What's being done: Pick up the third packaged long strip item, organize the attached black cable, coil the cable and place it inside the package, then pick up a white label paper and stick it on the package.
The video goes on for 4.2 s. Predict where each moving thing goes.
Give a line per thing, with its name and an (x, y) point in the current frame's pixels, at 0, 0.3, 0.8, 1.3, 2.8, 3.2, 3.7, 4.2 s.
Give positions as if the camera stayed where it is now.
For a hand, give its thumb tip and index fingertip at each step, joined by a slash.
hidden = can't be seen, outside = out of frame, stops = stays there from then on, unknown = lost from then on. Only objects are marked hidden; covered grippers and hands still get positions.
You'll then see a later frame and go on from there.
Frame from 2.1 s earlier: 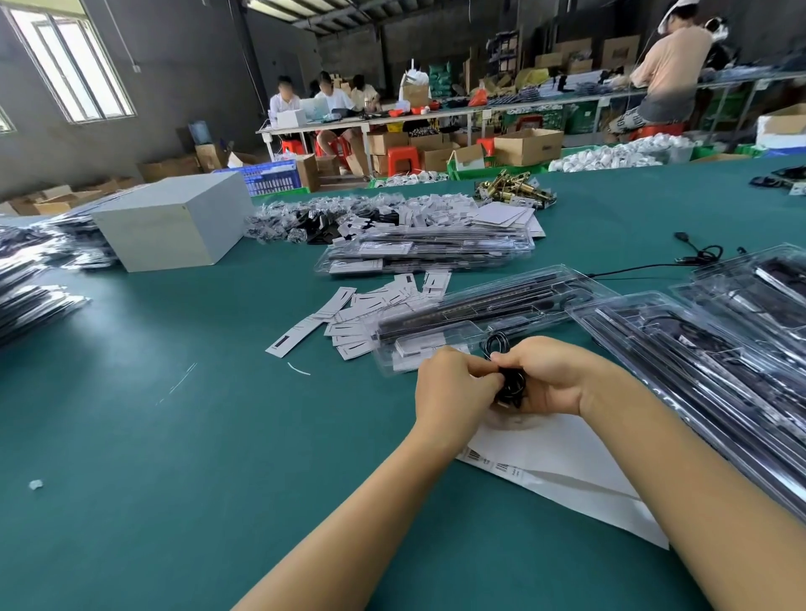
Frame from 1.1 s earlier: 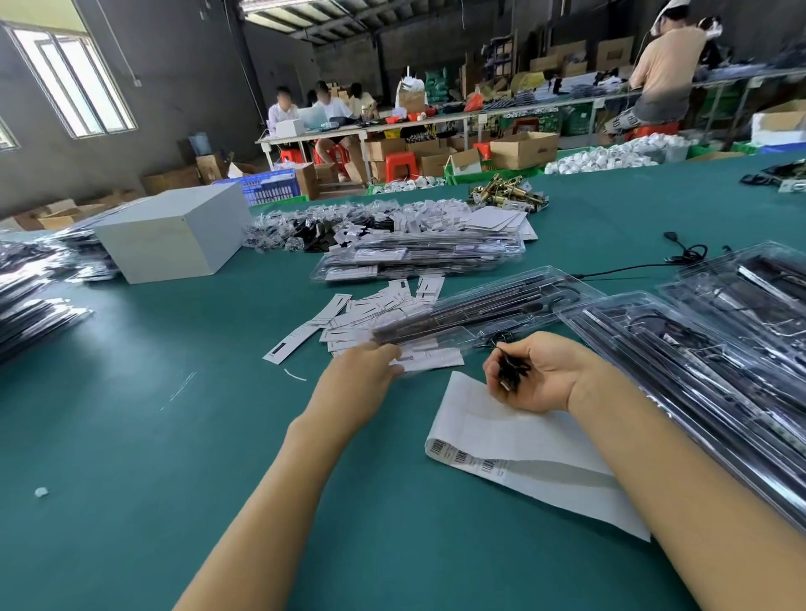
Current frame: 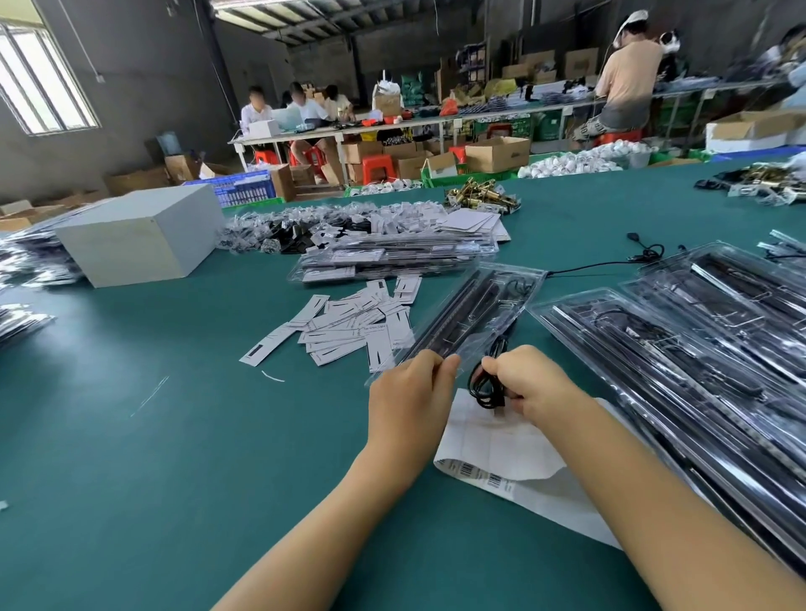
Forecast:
coiled black cable: (487, 383) (476, 383) (483, 383) (479, 378) (476, 361) (475, 363) (473, 364) (466, 365)
left hand: (453, 357)/(437, 380) (462, 363)/(440, 384) (459, 362)/(440, 386) (473, 389)/(446, 410) (503, 433)/(475, 380) (503, 435)/(476, 395) (507, 439)/(485, 377) (485, 416)/(468, 375)
right hand: (485, 364)/(487, 374) (472, 370)/(479, 375) (475, 370)/(480, 378) (468, 366)/(485, 390) (483, 359)/(501, 351) (492, 357)/(495, 376) (480, 361)/(480, 374) (511, 350)/(521, 356)

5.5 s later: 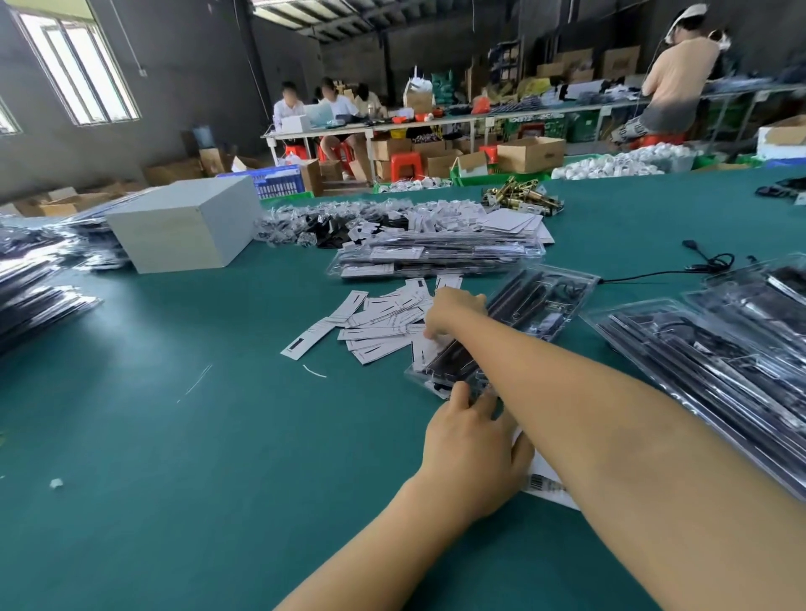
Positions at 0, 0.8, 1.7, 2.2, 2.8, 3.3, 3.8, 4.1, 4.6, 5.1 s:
clear blister package with black strips: (516, 321) (499, 337) (513, 331) stops
white paper insert card: hidden (551, 286) (537, 367) (531, 372) (533, 368) (530, 370) (518, 369) (520, 376) (514, 373) (513, 373)
left hand: (523, 422)/(501, 444) (530, 425)/(514, 375) (537, 436)/(506, 382) (543, 439)/(523, 386) (532, 411)/(522, 393) (533, 416)/(510, 402) (544, 431)/(514, 389) (546, 436)/(514, 392) (547, 438)/(504, 391) (546, 441)/(505, 422)
right hand: (431, 331)/(438, 317) (546, 288)/(534, 285) (533, 368)/(540, 382) (529, 368)/(537, 387) (536, 365)/(532, 377) (532, 368)/(532, 382) (518, 366)/(532, 386) (516, 379)/(537, 390) (529, 358)/(548, 366) (534, 365)/(526, 367)

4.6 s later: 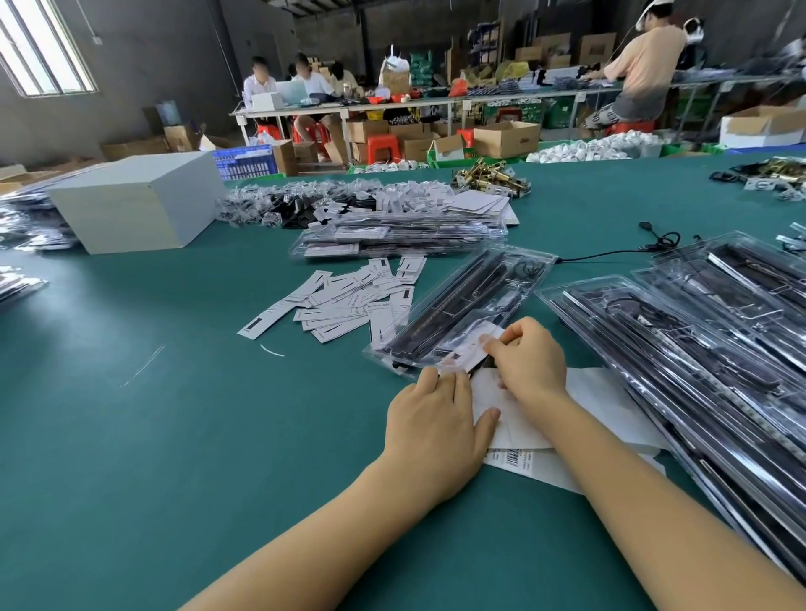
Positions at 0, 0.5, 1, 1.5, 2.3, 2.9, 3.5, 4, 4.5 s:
white paper insert card: (470, 348) (469, 348) (470, 342) (467, 343) (482, 352) (482, 349) (476, 332) (462, 344) (468, 345)
left hand: (495, 407)/(459, 365) (493, 410)/(459, 395) (498, 403)/(468, 351) (495, 404)/(463, 352) (480, 403)/(463, 393) (474, 394)/(454, 405) (447, 348)/(454, 372) (433, 376)/(438, 377) (441, 374)/(446, 378)
right hand: (485, 333)/(502, 340) (488, 339)/(482, 342) (478, 345)/(477, 337) (478, 346)/(481, 319) (506, 343)/(493, 334) (463, 364)/(478, 381) (459, 352)/(478, 346) (442, 363)/(465, 360) (457, 356)/(458, 366)

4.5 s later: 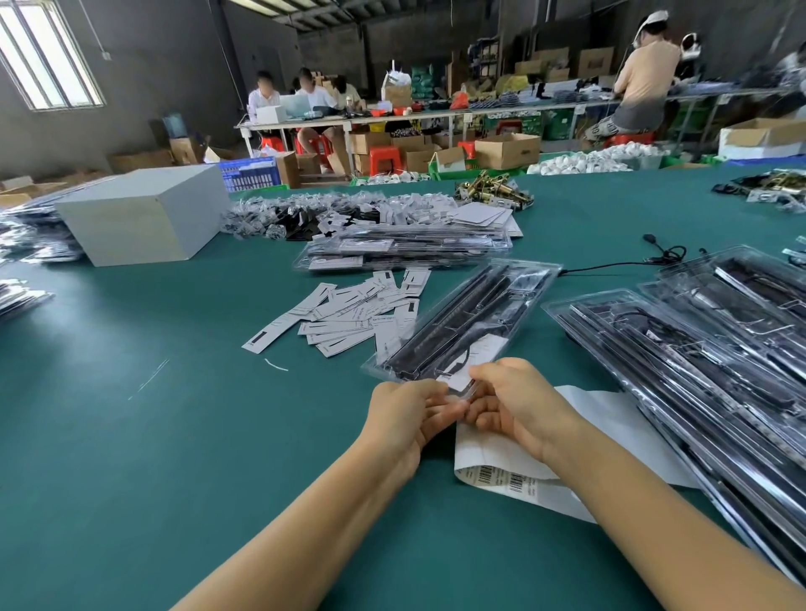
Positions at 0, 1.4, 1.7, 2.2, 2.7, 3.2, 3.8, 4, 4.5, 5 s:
clear blister package with black strips: (469, 321) (473, 284) (480, 264) (521, 310) (479, 310) (390, 299) (394, 326) (384, 333) (395, 350) (388, 356)
coiled black cable: (453, 360) (458, 338) (456, 327) (460, 322) (463, 389) (447, 336) (481, 324) (475, 332) hidden hidden
white paper insert card: (475, 362) (473, 347) (464, 337) (461, 373) (457, 412) (460, 340) (485, 335) (470, 347) hidden hidden
sheet of barcode labels: (552, 456) (552, 456) (552, 456) (552, 456) (552, 456) (552, 456) (552, 456) (552, 456) (549, 404) (537, 387)
left hand: (448, 391)/(454, 395) (426, 369)/(429, 371) (424, 346)/(429, 351) (437, 351)/(461, 335) (376, 299)/(413, 313) (368, 315)/(358, 311) (371, 335)/(367, 336) (373, 343)/(369, 342) (383, 363)/(388, 366) (497, 365)/(478, 328)
right hand: (464, 373)/(465, 382) (443, 379)/(459, 361) (448, 357)/(454, 354) (581, 264)/(521, 280) (528, 330)/(506, 284) (572, 263)/(492, 296) (528, 332)/(536, 342) (490, 343)/(531, 348) (480, 368)/(470, 363) (474, 320)/(493, 335)

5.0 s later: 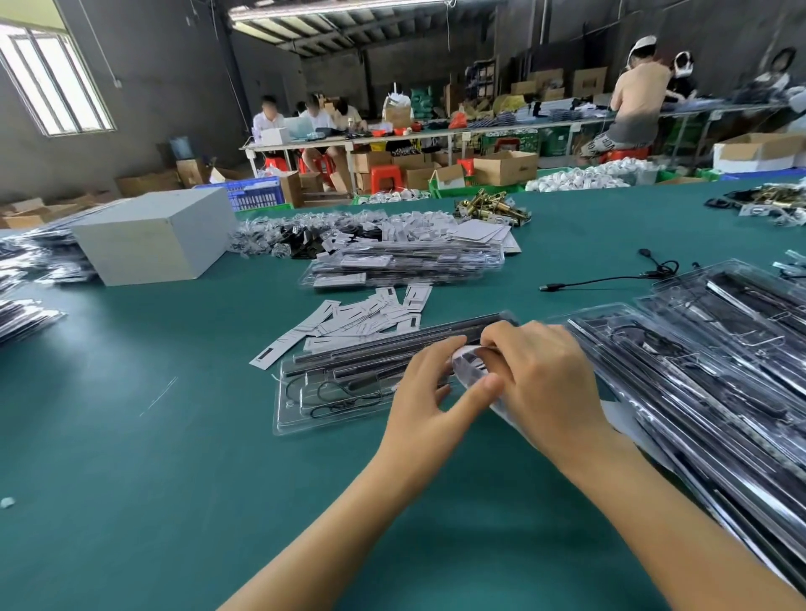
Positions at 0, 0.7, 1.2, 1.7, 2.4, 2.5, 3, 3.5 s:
sheet of barcode labels: (529, 397) (461, 383) (442, 387) (473, 375) (470, 379) (470, 379) (475, 383) (489, 422)
white barcode sticker: hidden (421, 426) (423, 400) (451, 368) (455, 370) (455, 370) (502, 337) (523, 303)
left hand: (496, 378)/(478, 342) (431, 377)/(447, 391) (404, 355)/(427, 364) (437, 385)/(429, 352) (446, 383)/(448, 348) (446, 383)/(450, 348) (437, 395)/(443, 349) (430, 416)/(462, 419)
right hand: (473, 335)/(492, 349) (560, 303)/(574, 255) (472, 372)/(469, 344) (507, 353)/(506, 351) (451, 378)/(459, 373) (454, 377)/(459, 374) (504, 330)/(508, 329) (529, 316)/(531, 306)

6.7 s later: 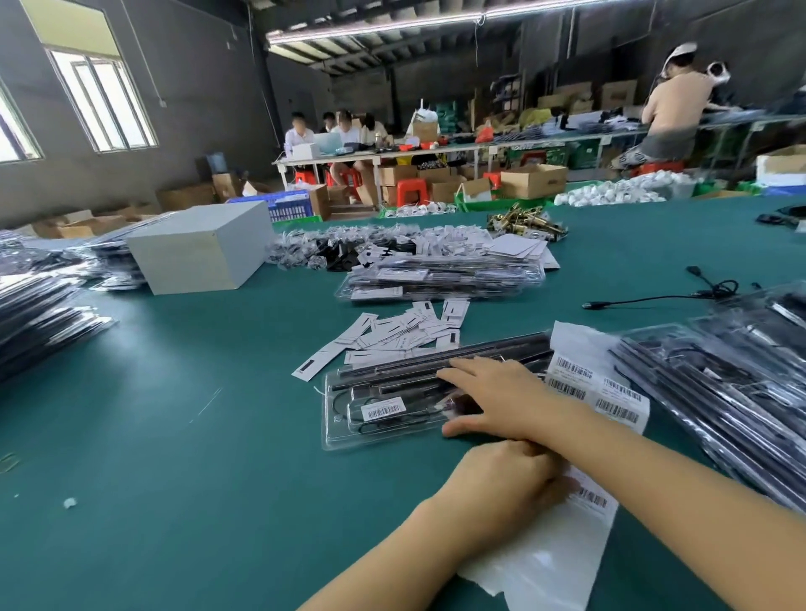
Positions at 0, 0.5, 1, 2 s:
clear blister package with black strips: (438, 388) (445, 365) (403, 209) (446, 264)
sheet of barcode labels: hidden hidden (569, 430) (551, 419)
white barcode sticker: (383, 408) (385, 378) hidden hidden
right hand: (439, 433)/(435, 364) (460, 389)/(427, 365) (451, 219)/(463, 229) (453, 270)/(443, 275)

